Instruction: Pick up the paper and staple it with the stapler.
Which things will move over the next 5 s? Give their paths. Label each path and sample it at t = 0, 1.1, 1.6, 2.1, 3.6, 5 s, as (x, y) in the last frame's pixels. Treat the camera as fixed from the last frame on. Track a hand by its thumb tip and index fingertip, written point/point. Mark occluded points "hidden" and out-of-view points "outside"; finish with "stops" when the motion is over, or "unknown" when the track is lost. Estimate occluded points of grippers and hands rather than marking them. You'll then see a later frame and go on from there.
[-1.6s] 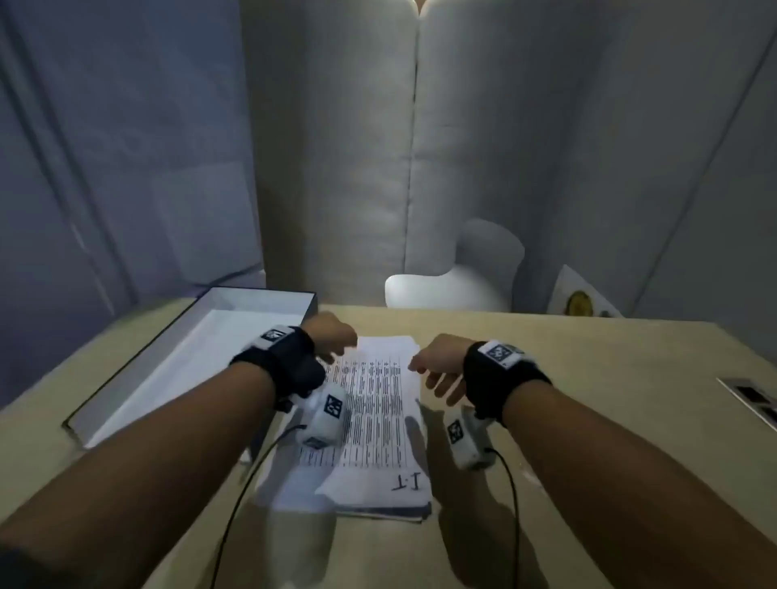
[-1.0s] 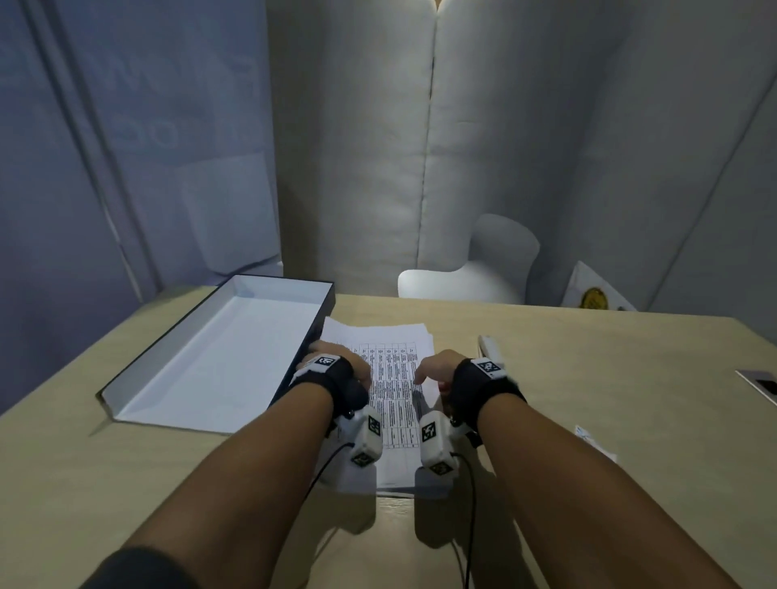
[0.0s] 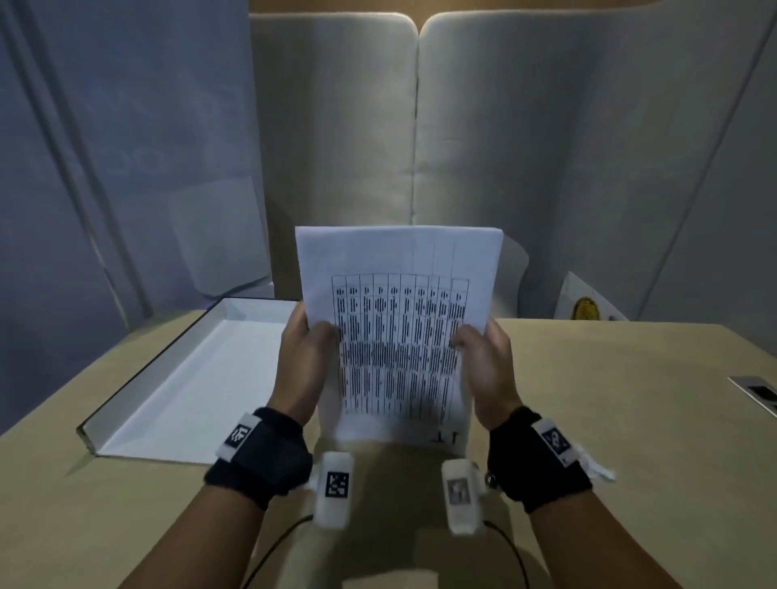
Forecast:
stack of printed paper: (397, 336) (396, 325) (397, 328) (397, 329) (421, 335) (365, 326)
white stapler: hidden (483, 374) (518, 294) (506, 78) (398, 149) (469, 352)
left hand: (331, 327)/(343, 304) (348, 337)/(350, 309) (346, 337)/(349, 312) (351, 329)/(352, 308) (379, 315)/(374, 312) (317, 323)/(313, 312)
right hand: (455, 336)/(454, 335) (482, 346)/(495, 365) (511, 292)/(514, 289) (557, 23)/(504, 61) (444, 82)/(410, 90) (459, 331)/(474, 347)

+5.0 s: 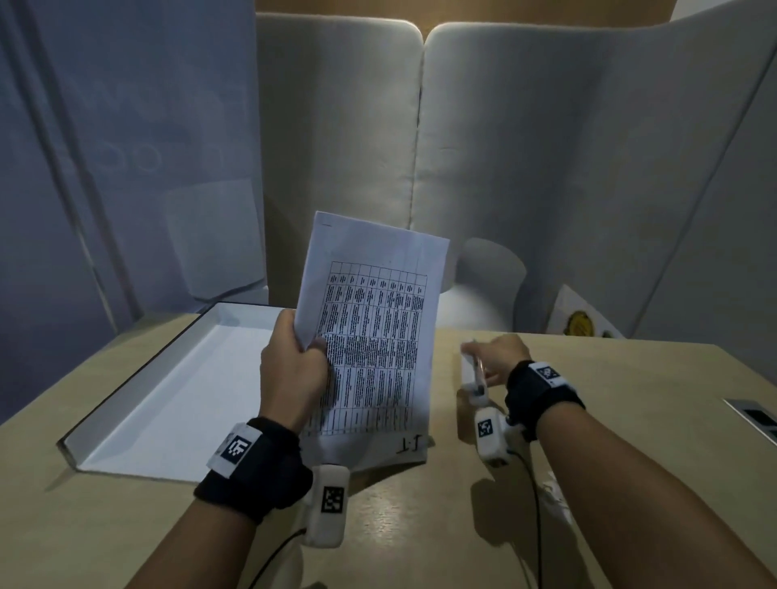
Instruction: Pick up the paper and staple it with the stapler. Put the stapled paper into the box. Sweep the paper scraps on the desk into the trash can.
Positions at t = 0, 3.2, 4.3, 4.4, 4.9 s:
stack of printed paper: (370, 344) (231, 397) (305, 463) hidden hidden
white stapler: (472, 370) (482, 399) stops
left hand: (320, 338)/(316, 326) (211, 413)/(197, 404) (675, 550)/(662, 554) outside outside
right hand: (462, 347)/(477, 364) (238, 381)/(250, 386) (686, 547)/(669, 558) outside outside

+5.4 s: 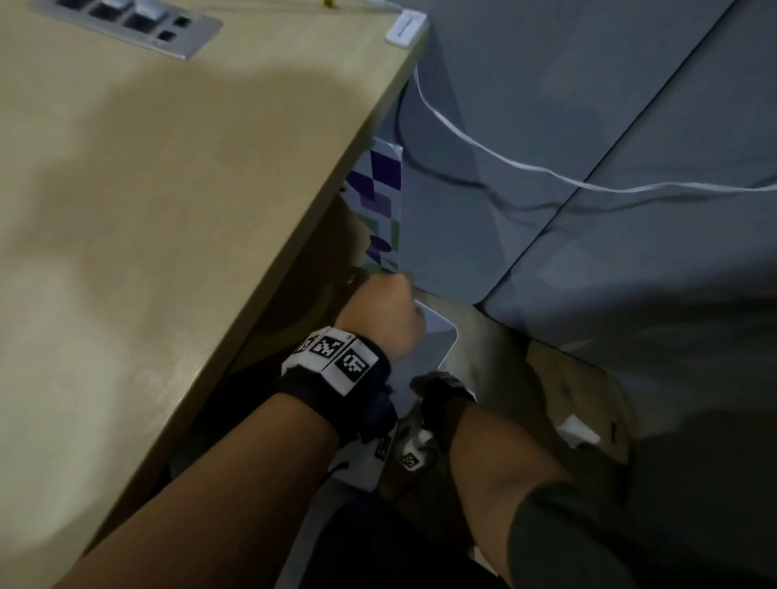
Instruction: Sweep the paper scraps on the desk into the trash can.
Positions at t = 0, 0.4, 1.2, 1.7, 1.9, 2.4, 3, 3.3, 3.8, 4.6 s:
white paper scraps: outside outside outside outside outside outside outside (13, 386) outside (43, 363)
white plastic trash can: (422, 346) (420, 332) (427, 286) (384, 376) (364, 396) (337, 431) (325, 421) (335, 411) (341, 410) (323, 398)
left hand: (408, 305)/(401, 306) (392, 350)/(377, 335) (328, 315)/(325, 334) (225, 467)/(225, 458) (106, 554)/(144, 537) outside (17, 424)/outside outside (97, 545)/(37, 448) (72, 432)/(36, 364)
right hand: (407, 385)/(418, 383) (427, 367)/(428, 368) (421, 342)/(434, 325) (324, 581)/(327, 554) outside outside outside outside/(310, 584) outside/(317, 574) (289, 559)/(288, 530)

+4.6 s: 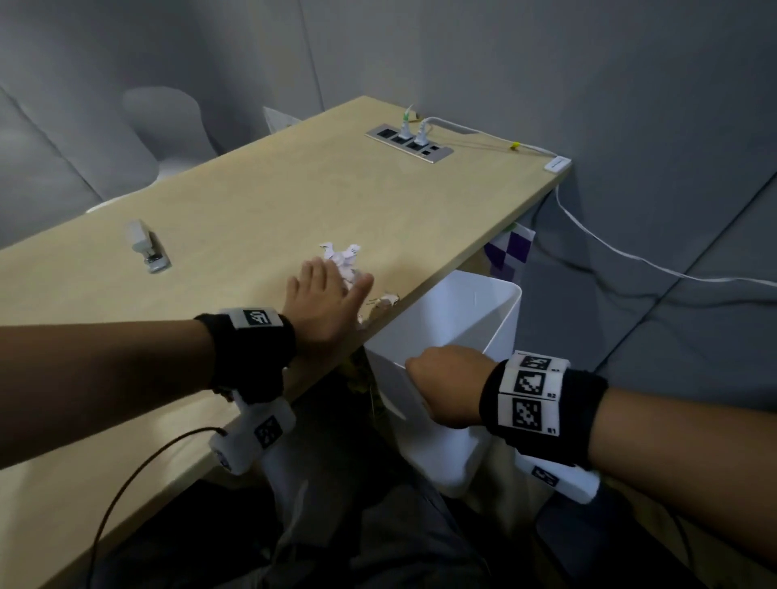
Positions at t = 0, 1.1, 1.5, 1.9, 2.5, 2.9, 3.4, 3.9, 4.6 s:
white paper scraps: (347, 268) (420, 280) (410, 274) hidden hidden hidden hidden hidden hidden
white plastic trash can: (446, 361) (448, 366) (445, 363) (449, 366) (448, 363) (472, 354) (527, 350) (524, 360) (515, 395)
left hand: (357, 295)/(341, 270) (439, 317)/(416, 281) (375, 311)/(333, 286) (434, 282)/(408, 249) (408, 302)/(411, 268) (459, 314)/(449, 298) (483, 349)/(474, 353) (496, 380)/(488, 375) (471, 409)/(464, 416)
right hand: (432, 392)/(430, 385) (420, 403)/(412, 385) (434, 396)/(433, 390) (436, 398)/(431, 386) (437, 395)/(435, 381) (444, 375)/(434, 351) (504, 369)/(512, 363) (521, 401)/(519, 393) (487, 437)/(495, 440)

